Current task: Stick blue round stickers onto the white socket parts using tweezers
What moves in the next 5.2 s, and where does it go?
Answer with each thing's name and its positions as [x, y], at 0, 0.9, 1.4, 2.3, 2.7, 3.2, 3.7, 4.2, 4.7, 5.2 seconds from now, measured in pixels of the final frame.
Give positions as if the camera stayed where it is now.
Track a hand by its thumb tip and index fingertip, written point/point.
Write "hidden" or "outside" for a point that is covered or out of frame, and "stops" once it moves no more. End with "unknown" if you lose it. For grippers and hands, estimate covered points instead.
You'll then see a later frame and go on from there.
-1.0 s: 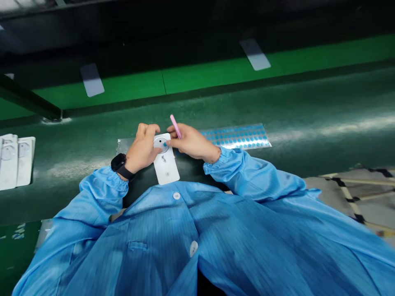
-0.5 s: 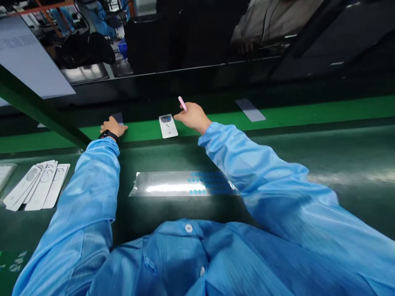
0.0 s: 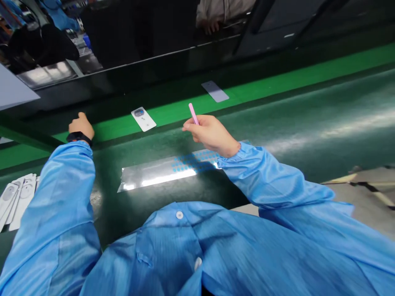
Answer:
pink tweezers: [194, 115] [185, 145] [182, 146] [174, 150] [174, 151] [174, 151] [174, 151] [173, 152] [175, 149] [167, 181]
white socket part: [114, 138] [164, 185] [160, 185] [165, 186] stops
left hand: [100, 125]/[87, 117] [151, 205]/[149, 199] [160, 186]/[159, 175] [165, 187]/[161, 175] [165, 187]/[161, 176] [165, 187]/[161, 175] [164, 187]/[161, 176] [163, 187]/[164, 177] [163, 187]/[165, 174] [164, 187]/[161, 172]
right hand: [182, 128]/[184, 131] [175, 151]/[179, 152] [172, 154]/[177, 153] [162, 158]/[168, 160] [162, 159]/[168, 160] [161, 159]/[168, 160] [163, 158]/[166, 161] [164, 159]/[166, 162] [161, 154]/[168, 156] [170, 179]/[166, 174]

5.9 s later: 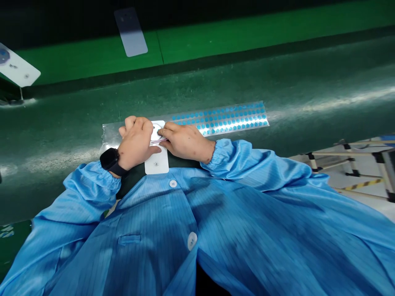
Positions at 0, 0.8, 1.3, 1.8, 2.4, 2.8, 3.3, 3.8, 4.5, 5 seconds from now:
pink tweezers: [158, 142] [165, 32] [179, 69] [148, 22] [185, 103] [183, 106] [175, 103] [172, 107] stops
white socket part: [156, 147] [157, 84] [150, 42] [136, 30] [48, 55] stops
white socket part: [131, 32] [131, 32] [97, 24] [78, 37] [157, 150] [154, 146] [157, 148] stops
blue round sticker: [158, 102] [157, 58] hidden hidden hidden hidden hidden hidden hidden hidden
blue round sticker: hidden hidden hidden hidden hidden [171, 130] [162, 132] stops
left hand: [157, 149]/[152, 132] [119, 97]/[114, 87] [121, 55]/[112, 39] [67, 72]/[52, 44] [144, 159]/[137, 151] [146, 139]/[144, 123] [152, 144]/[153, 129] [154, 145]/[154, 131] [153, 144]/[156, 134] [153, 144]/[158, 138]
right hand: [162, 142]/[158, 135] [155, 60]/[155, 51] [174, 77]/[174, 74] [150, 43]/[148, 51] [171, 113]/[174, 116] [170, 116]/[173, 120] [157, 115]/[166, 119] [156, 118]/[163, 122] stops

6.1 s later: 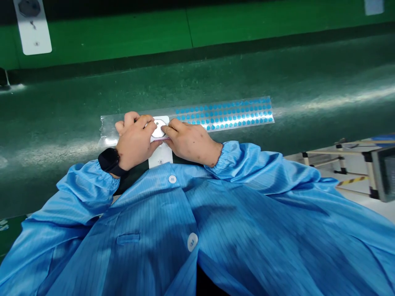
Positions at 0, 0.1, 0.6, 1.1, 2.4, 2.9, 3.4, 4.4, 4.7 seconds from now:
pink tweezers: [162, 138] [162, 138] [162, 138] [162, 136] hidden [65, 127] [96, 107] [233, 17] [206, 85]
white socket part: [160, 143] [160, 143] [159, 143] [159, 143] [66, 5] stops
white socket part: hidden hidden hidden hidden hidden hidden hidden [32, 172] [144, 147]
pile of white socket parts: hidden hidden hidden hidden outside outside [17, 150] [32, 146] [32, 146]
left hand: [159, 139]/[156, 131] [159, 139]/[156, 131] [158, 139]/[155, 131] [158, 140]/[156, 130] outside unknown

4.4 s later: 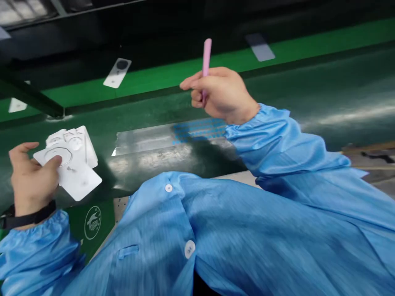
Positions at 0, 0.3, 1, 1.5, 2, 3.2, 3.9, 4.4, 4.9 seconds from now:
pink tweezers: [206, 69] [199, 107] [185, 123] [186, 123] [174, 116] [172, 118] stops
white socket part: [69, 170] [155, 155] [156, 158] [158, 152] [162, 152] stops
blue round sticker: hidden hidden [178, 143] [177, 144] [165, 140] stops
left hand: [66, 157]/[48, 145] [148, 140]/[147, 134] [152, 158]/[148, 133] [157, 152]/[158, 132] [161, 153]/[160, 135] [161, 152]/[160, 137] [161, 153]/[160, 138] [161, 152]/[162, 141] [161, 152]/[163, 147]
right hand: [184, 91]/[185, 93] [182, 109]/[189, 118] [175, 133]/[179, 132] [175, 131]/[181, 132] [161, 127]/[166, 128] stops

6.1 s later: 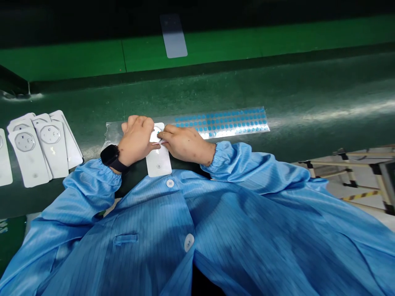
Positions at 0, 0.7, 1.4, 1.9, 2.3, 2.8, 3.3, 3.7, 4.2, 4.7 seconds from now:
pink tweezers: [162, 142] [162, 122] [137, 51] [180, 98] [192, 95] [191, 98] [188, 99] [180, 107] stops
white socket part: [158, 150] [154, 145] [73, 32] stops
white socket part: [173, 35] [173, 35] [135, 32] [150, 84] [167, 143] stops
blue round sticker: hidden hidden hidden hidden hidden [177, 121] [170, 127] [165, 132] stops
left hand: [156, 145]/[152, 133] [152, 138]/[151, 121] [110, 104]/[98, 96] unknown
right hand: [162, 141]/[158, 138] [158, 132]/[150, 117] [145, 54]/[148, 50] [166, 113]/[166, 113] [173, 97]/[181, 104] [174, 107]/[181, 106] [166, 104]/[176, 109] [163, 115]/[170, 120] stops

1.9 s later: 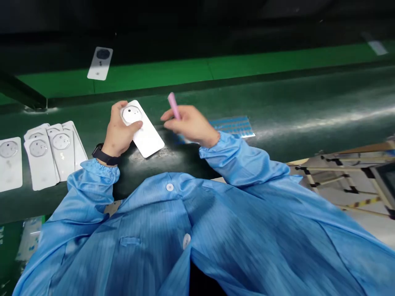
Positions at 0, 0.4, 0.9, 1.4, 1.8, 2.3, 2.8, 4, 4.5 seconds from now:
pink tweezers: [175, 109] [185, 107] [185, 109] [182, 110] [176, 117] [175, 117] [176, 117] [173, 117] [170, 142]
white socket part: [150, 101] [163, 145] [163, 148] stops
blue round sticker: hidden hidden [173, 129] [167, 133] [163, 139] stops
right hand: [164, 122]/[164, 122] [169, 108]/[176, 114] [171, 117]/[177, 116] [163, 114]/[172, 119] [161, 124]/[168, 128] [160, 125]/[167, 127] [160, 124]/[167, 127] [158, 122]/[164, 127] [169, 139]/[164, 139]

